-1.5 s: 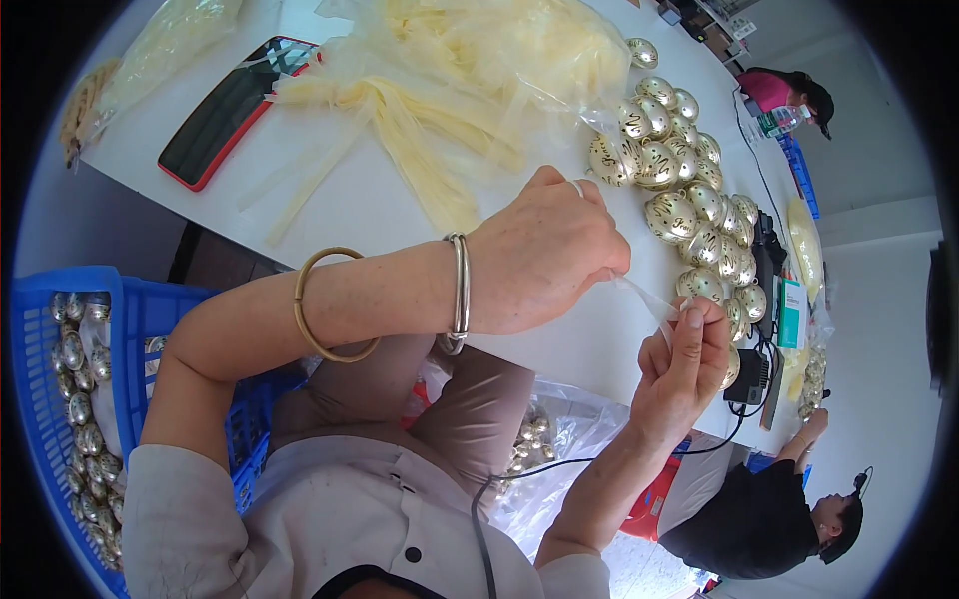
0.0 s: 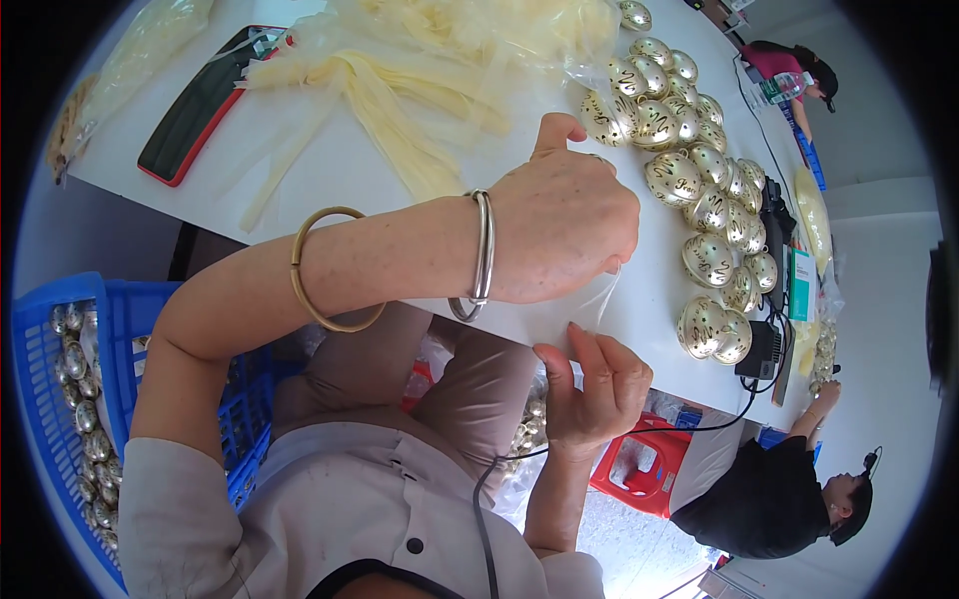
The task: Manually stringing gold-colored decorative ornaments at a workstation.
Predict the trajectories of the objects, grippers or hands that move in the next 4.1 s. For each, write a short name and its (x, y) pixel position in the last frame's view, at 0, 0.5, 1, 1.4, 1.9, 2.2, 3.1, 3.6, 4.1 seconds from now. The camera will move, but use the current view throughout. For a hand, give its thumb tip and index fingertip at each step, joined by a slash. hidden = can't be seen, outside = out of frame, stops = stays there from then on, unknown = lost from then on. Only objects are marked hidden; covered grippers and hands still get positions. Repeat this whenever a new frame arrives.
gold egg-shaped ornament: hidden hidden (556, 260) (540, 270) (522, 281) (534, 270) (575, 232) (566, 228) (556, 228)
sheer cream ribbon strip: (604, 299) (639, 310) (676, 213) (697, 193) hidden hidden (608, 212) (606, 209) (596, 210)
left hand: (597, 257)/(582, 271) (585, 266)/(582, 265) (621, 241)/(650, 203) (572, 228)/(576, 218) (531, 231)/(524, 226) (565, 268)/(556, 258) (577, 199)/(606, 203) (582, 198)/(607, 198) (577, 200)/(583, 196)
right hand: (561, 342)/(573, 331) (654, 358)/(656, 353) (734, 208)/(737, 177) (739, 188)/(720, 137) (616, 216)/(612, 191) (619, 237)/(622, 213) (606, 225)/(641, 211) (604, 225)/(647, 208) (594, 226)/(662, 180)

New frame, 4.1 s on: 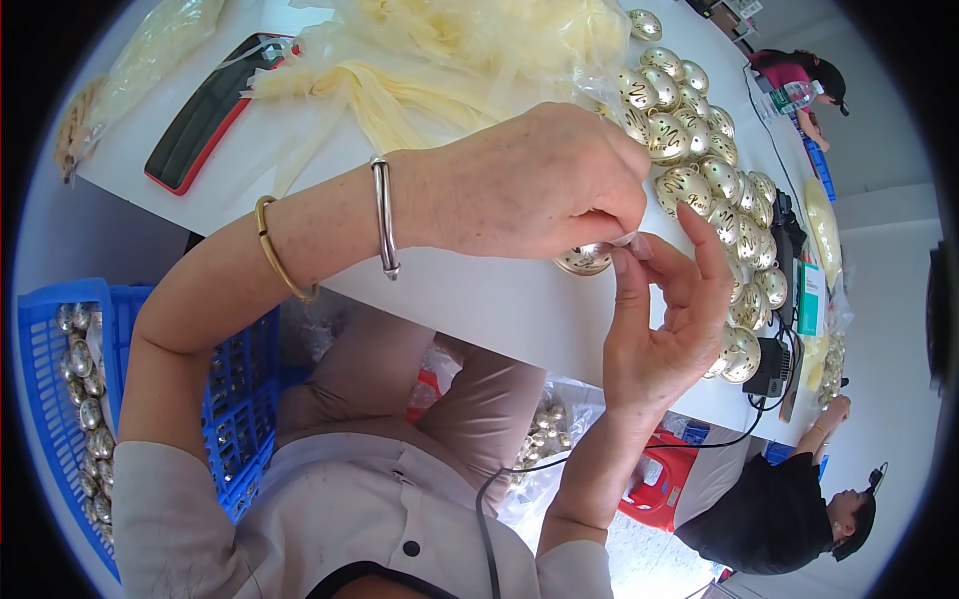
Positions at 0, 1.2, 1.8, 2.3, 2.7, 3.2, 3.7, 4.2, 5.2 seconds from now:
gold egg-shaped ornament: (584, 256) (594, 294) (615, 318) (619, 315) (606, 322) (579, 336) (545, 354) (595, 430) hidden
sheer cream ribbon strip: (623, 240) (607, 227) (641, 238) (618, 232) (596, 257) (559, 268) (532, 302) (586, 400) hidden
bundle of pale yellow ribbons: (375, 102) (375, 102) (375, 102) (375, 102) (375, 102) (375, 102) (375, 102) (393, 110) (426, 127)
left hand: (605, 229)/(612, 226) (604, 223)/(593, 222) (622, 296)/(647, 240) (642, 289)/(637, 272) (585, 281)/(596, 271) (530, 273)/(539, 260) (504, 318)/(500, 301) (567, 376)/(544, 351) (372, 73)/(376, 67)
right hand: (620, 254)/(687, 213) (609, 235)/(615, 225) (660, 249)/(657, 225) (659, 255)/(692, 212) (615, 281)/(632, 250) (584, 301)/(588, 288) (551, 320)/(556, 314) (585, 434)/(609, 422) (515, 212)/(526, 201)

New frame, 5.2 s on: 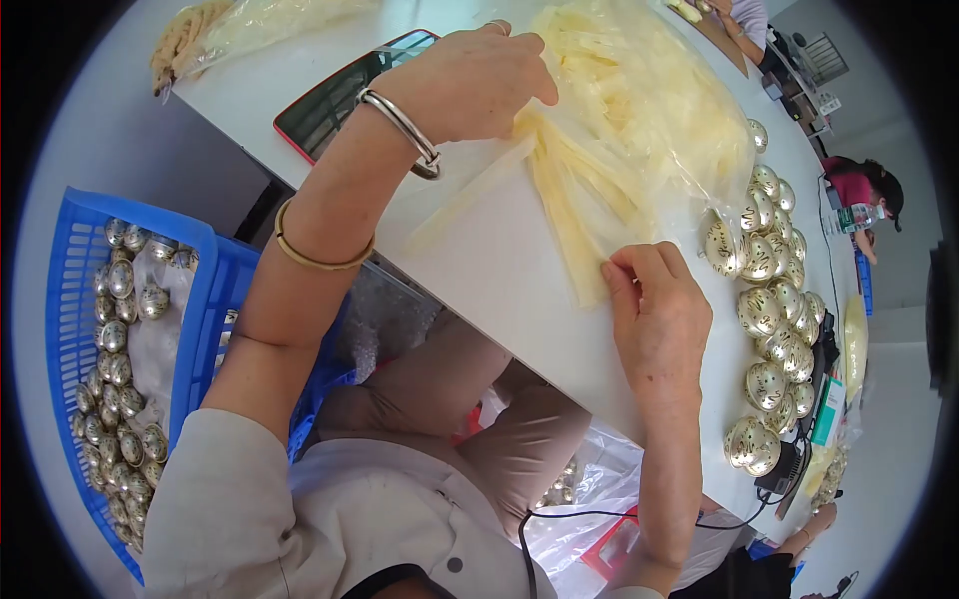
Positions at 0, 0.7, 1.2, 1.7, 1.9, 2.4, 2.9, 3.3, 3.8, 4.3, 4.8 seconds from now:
gold egg-shaped ornament: (745, 442) (745, 442) (745, 442) (745, 442) (745, 442) (745, 442) (745, 442) (747, 426) (716, 375) (643, 223) (671, 337)
sheer cream ribbon strip: hidden (649, 274) (759, 449) (747, 428) (743, 433) (731, 411) (731, 397) (737, 478) (768, 418) hidden hidden
bundle of pale yellow ribbons: (566, 172) (589, 190) (591, 172) (581, 167) stops
left hand: (526, 103)/(532, 99) (576, 119)/(577, 119) (573, 101)/(576, 97) (741, 445)/(774, 413) (725, 430)/(750, 408) (737, 409)/(742, 401) (737, 389)/(719, 399) (732, 444)/(726, 423) (709, 393)/(749, 370) (629, 234)/(665, 204) (665, 379)/(701, 322)
right hand: (617, 272)/(629, 265) (667, 298)/(673, 305) (769, 447)/(765, 452) (750, 453)/(771, 418) (726, 431)/(769, 395) (709, 399)/(776, 357) (713, 400)/(742, 391) (728, 472)/(731, 479) (755, 430)/(765, 439) (702, 290)/(711, 294) (718, 369)/(720, 376)

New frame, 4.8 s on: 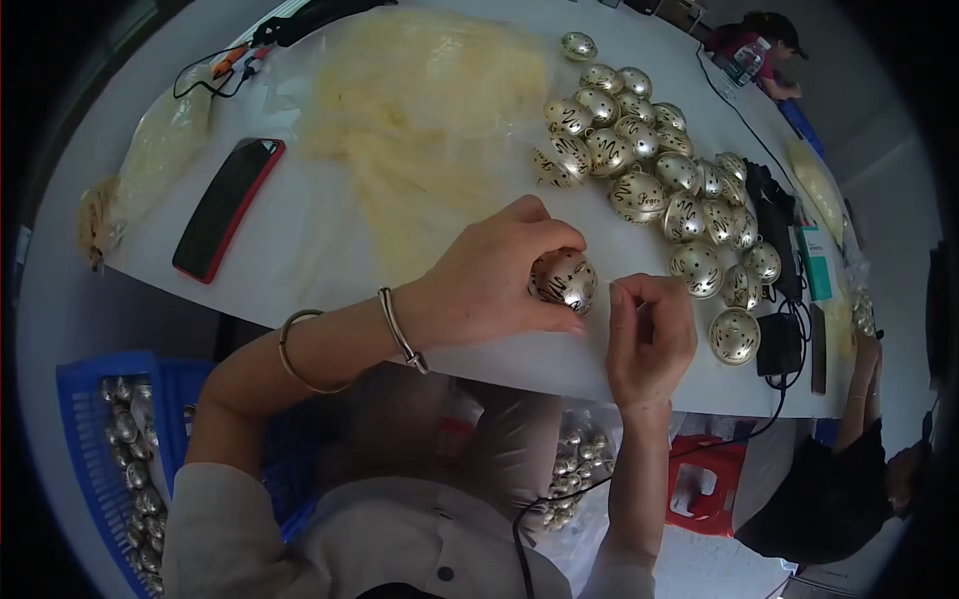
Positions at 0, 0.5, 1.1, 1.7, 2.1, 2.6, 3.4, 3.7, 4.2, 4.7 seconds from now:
gold egg-shaped ornament: (563, 282) (574, 283) (585, 285) (586, 304) (573, 318) (584, 324) (588, 313) (582, 309) (566, 297) (548, 290)
sheer cream ribbon strip: hidden hidden (601, 276) (593, 276) (568, 269) (581, 288) (638, 254) (659, 245) (683, 244) (690, 231)
left hand: (567, 324)/(575, 252) (568, 318)/(578, 245) (573, 322)/(581, 252) (569, 269)/(578, 248) (559, 243)/(566, 228) (556, 298)/(572, 274) (638, 293)/(633, 262) (667, 289)/(649, 290) (662, 248)/(661, 256) (661, 243)/(655, 246)
right hand: (619, 286)/(623, 291) (613, 286)/(617, 282) (599, 284)/(607, 272) (603, 284)/(610, 267) (584, 284)/(583, 267) (590, 298)/(594, 274) (645, 201)/(616, 212) (685, 205)/(664, 207) (716, 227)/(693, 205) (696, 251)/(704, 186)

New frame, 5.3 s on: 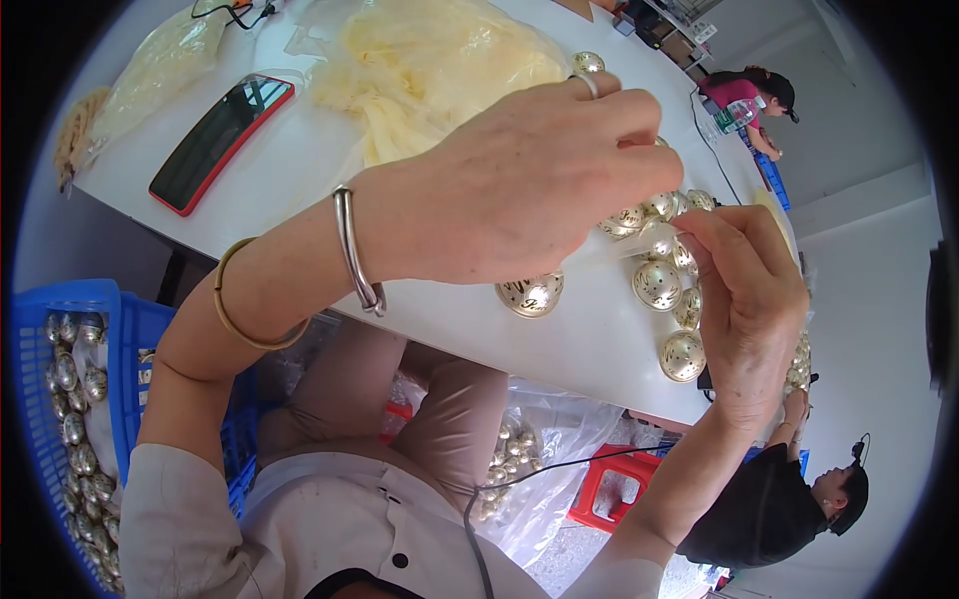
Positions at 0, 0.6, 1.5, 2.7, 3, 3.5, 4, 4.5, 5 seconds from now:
gold egg-shaped ornament: (529, 288) (505, 300) (538, 297) (534, 309) (531, 308) (538, 313) (538, 311) (519, 291) (532, 312)
sheer cream ribbon strip: (644, 243) (611, 256) (575, 263) (569, 267) (573, 268) (574, 267) (573, 270) (549, 257) (557, 260)
left hand: (619, 233)/(639, 210) (558, 250)/(568, 245) (564, 265)/(586, 266) (550, 263)/(562, 255) (537, 269)/(541, 263) (532, 276)/(551, 262) (529, 277)/(548, 267) (548, 250)/(545, 250) (538, 260)/(531, 257)
right hand: (689, 244)/(694, 219) (626, 248)/(626, 246) (589, 271)/(592, 267) (546, 289)/(573, 260) (544, 282)/(569, 264) (562, 282)/(567, 269) (565, 284)/(563, 262) (527, 283)/(542, 252) (557, 270)/(553, 258)

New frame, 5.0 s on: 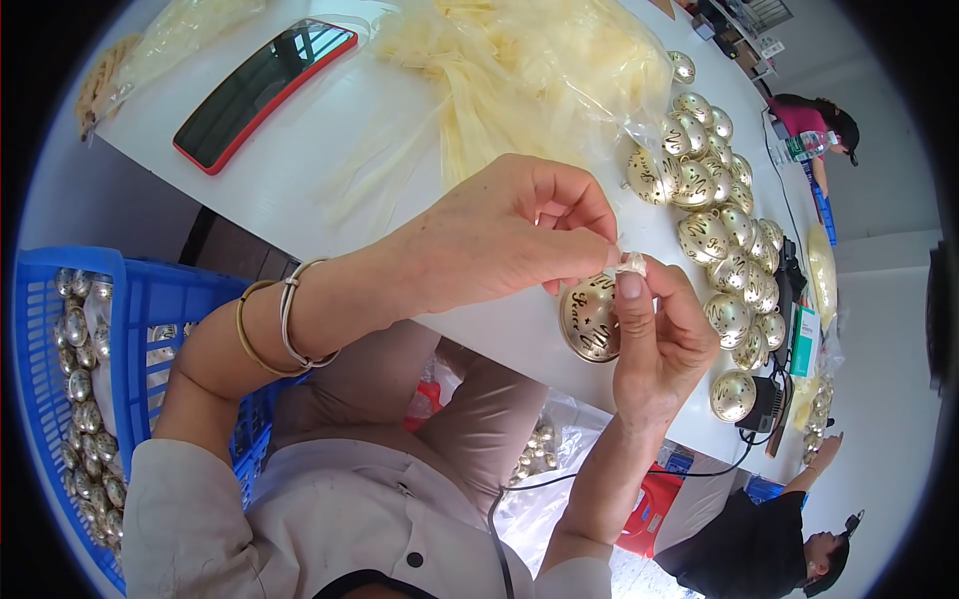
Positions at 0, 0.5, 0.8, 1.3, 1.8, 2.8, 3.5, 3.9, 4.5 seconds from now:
gold egg-shaped ornament: (593, 317) (602, 332) (603, 332) (597, 342) (611, 356) hidden hidden hidden hidden
gold egg-shaped ornament: (733, 395) (733, 395) (733, 395) (733, 395) (733, 395) (733, 395) (647, 329) (612, 271) (619, 231)
sheer cream ribbon strip: (629, 265) (616, 263) (612, 279) (614, 287) (631, 289) hidden hidden hidden hidden
left hand: (612, 264)/(603, 258) (586, 293)/(620, 266) (581, 277)/(596, 262) (585, 290)/(604, 273) (593, 285)/(617, 279) (569, 280)/(580, 254) (462, 223)/(495, 182) (463, 223)/(484, 192) (494, 231)/(507, 216)
right hand: (625, 276)/(621, 261) (608, 281)/(618, 260) (607, 289)/(615, 267) (608, 294)/(610, 280) (618, 297)/(619, 292) (611, 491)/(610, 492) (634, 338)/(687, 299) (596, 290)/(644, 239) (542, 249)/(555, 230)

